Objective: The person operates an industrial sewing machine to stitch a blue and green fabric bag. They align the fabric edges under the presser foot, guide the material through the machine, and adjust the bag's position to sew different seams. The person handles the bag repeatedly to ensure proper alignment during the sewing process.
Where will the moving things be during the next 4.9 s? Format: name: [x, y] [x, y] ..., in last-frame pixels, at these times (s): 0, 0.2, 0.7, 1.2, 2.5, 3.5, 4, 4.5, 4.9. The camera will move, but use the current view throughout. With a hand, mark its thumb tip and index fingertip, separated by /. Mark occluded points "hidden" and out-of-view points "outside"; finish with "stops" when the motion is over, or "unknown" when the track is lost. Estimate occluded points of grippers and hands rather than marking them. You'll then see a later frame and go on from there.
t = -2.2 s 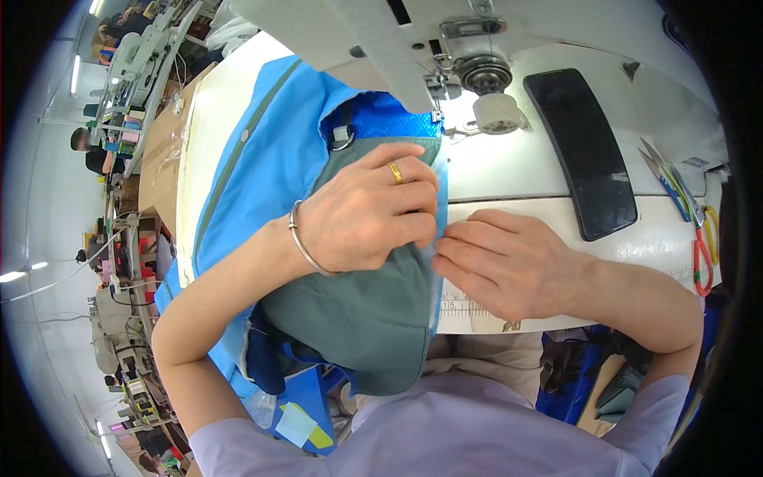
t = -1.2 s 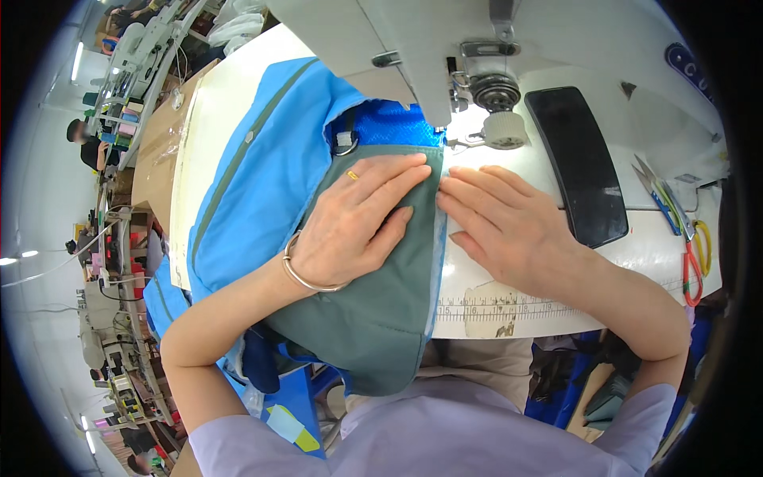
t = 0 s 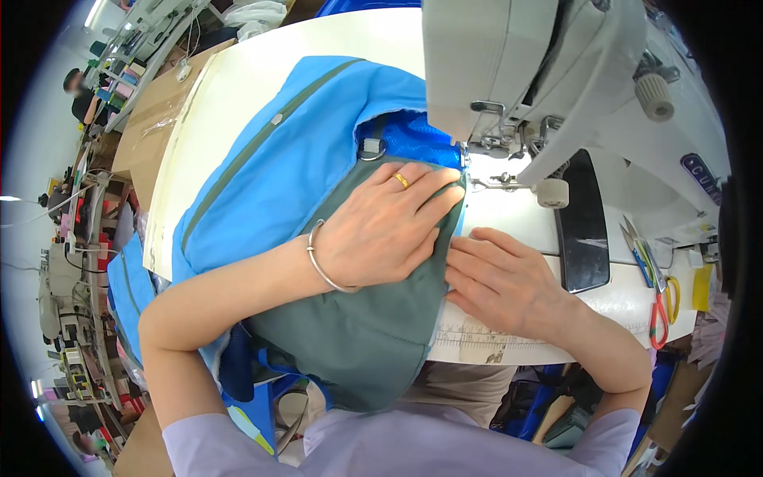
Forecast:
blue and green fabric bag: [324, 227] [323, 224] [320, 244] [308, 263] [322, 228] [330, 222] [329, 226] [329, 232] [328, 236]
left hand: [426, 231]/[460, 189] [430, 221]/[462, 181] [424, 225]/[460, 198] [344, 401]/[362, 392] [394, 202]/[423, 184] [384, 271]/[408, 255] [378, 266]/[414, 247] [415, 272]/[419, 269] [428, 287]/[436, 280]
right hand: [452, 296]/[451, 271] [455, 288]/[453, 261] [453, 338]/[444, 318] [446, 406]/[433, 394] [461, 267]/[452, 247] [464, 296]/[453, 277] [470, 272]/[453, 246] [438, 315]/[434, 288] [441, 308]/[451, 287]

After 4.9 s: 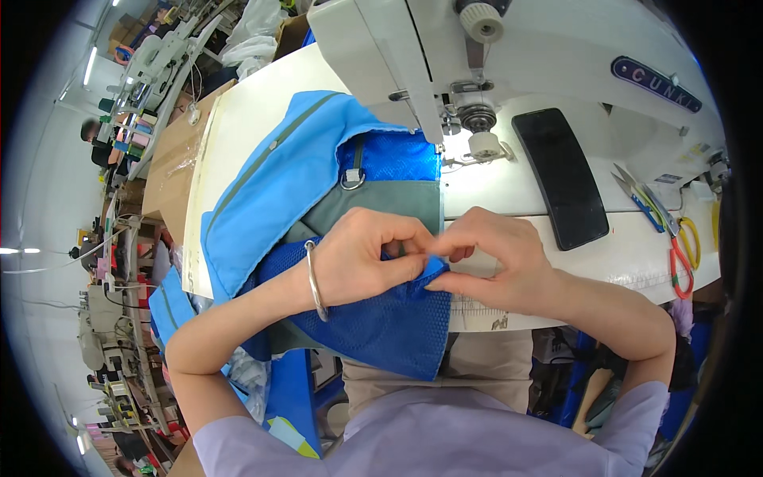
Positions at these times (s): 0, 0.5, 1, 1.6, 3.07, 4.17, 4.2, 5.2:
left hand: [422, 263]/[430, 256] [421, 257]/[426, 244] [398, 180]/[402, 169] [417, 182]/[417, 161] [397, 201]/[425, 182] [414, 176]/[436, 159] [414, 176]/[436, 159] [409, 169]/[435, 153]
right hand: [436, 279]/[439, 257] [443, 261]/[455, 248] [435, 291]/[438, 270] [439, 315]/[438, 274] [446, 260]/[433, 239] [469, 234]/[444, 212] [469, 233]/[444, 211] [506, 144]/[507, 134]

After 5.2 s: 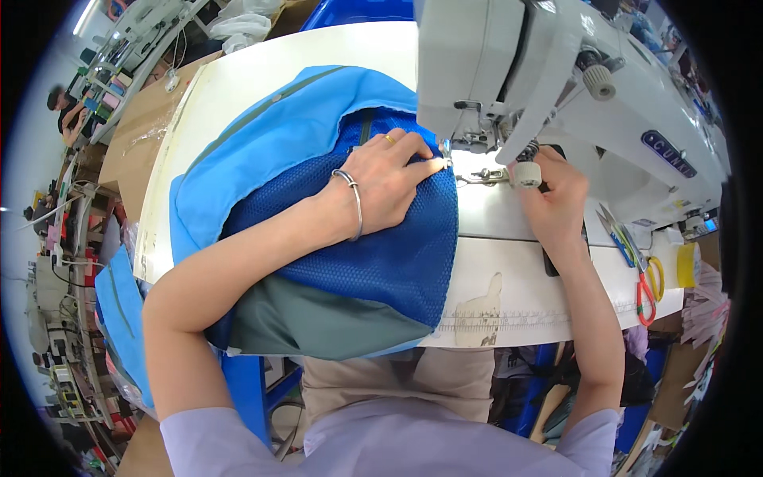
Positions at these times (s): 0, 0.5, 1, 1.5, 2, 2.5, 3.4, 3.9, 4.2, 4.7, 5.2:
blue and green fabric bag: [320, 215] [318, 231] [311, 238] [314, 244] [327, 241] [335, 240] [331, 232] [323, 234] [318, 230] [315, 223] [313, 222]
left hand: [406, 176]/[436, 165] [375, 236]/[411, 220] [347, 316]/[376, 305] [334, 266]/[340, 247] [368, 251]/[354, 236] [344, 203]/[300, 220] [379, 340]/[397, 313] [401, 382]/[424, 370] [388, 378]/[412, 365] [392, 259]/[423, 213] [401, 272]/[434, 227]
right hand: [509, 170]/[511, 160] [455, 250]/[444, 240] [393, 359]/[381, 347] [392, 376]/[384, 366] [393, 383]/[390, 372] [402, 384]/[401, 373] [436, 334]/[441, 308] [441, 306]/[436, 289] [443, 311]/[447, 304] [441, 310]/[439, 293] [446, 311]/[440, 295]

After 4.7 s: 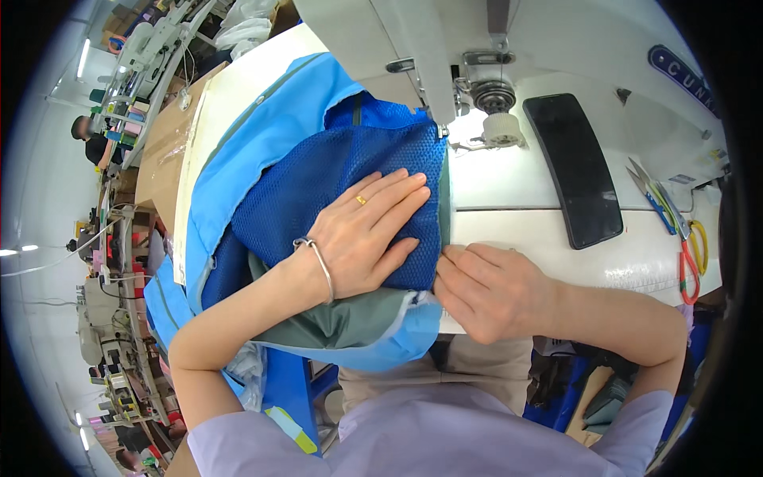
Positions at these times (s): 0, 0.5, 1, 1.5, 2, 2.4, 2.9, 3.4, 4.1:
blue and green fabric bag: [316, 215] [316, 214] [314, 192] [318, 186] [321, 193] [323, 194] [321, 193] [312, 180] [313, 162]
left hand: [402, 242]/[426, 190] [412, 254]/[439, 204] [423, 204]/[443, 167] [410, 234]/[425, 194] [388, 244]/[415, 227] [397, 254]/[424, 227] [400, 266]/[428, 236] [410, 249]/[432, 221] [401, 181]/[398, 175]
right hand: [456, 292]/[451, 275] [461, 294]/[452, 277] [464, 258]/[455, 239] [463, 252]/[454, 230] [439, 308]/[430, 283] [448, 309]/[451, 295] [450, 307]/[451, 294] [453, 297]/[440, 272] [435, 280]/[430, 259]

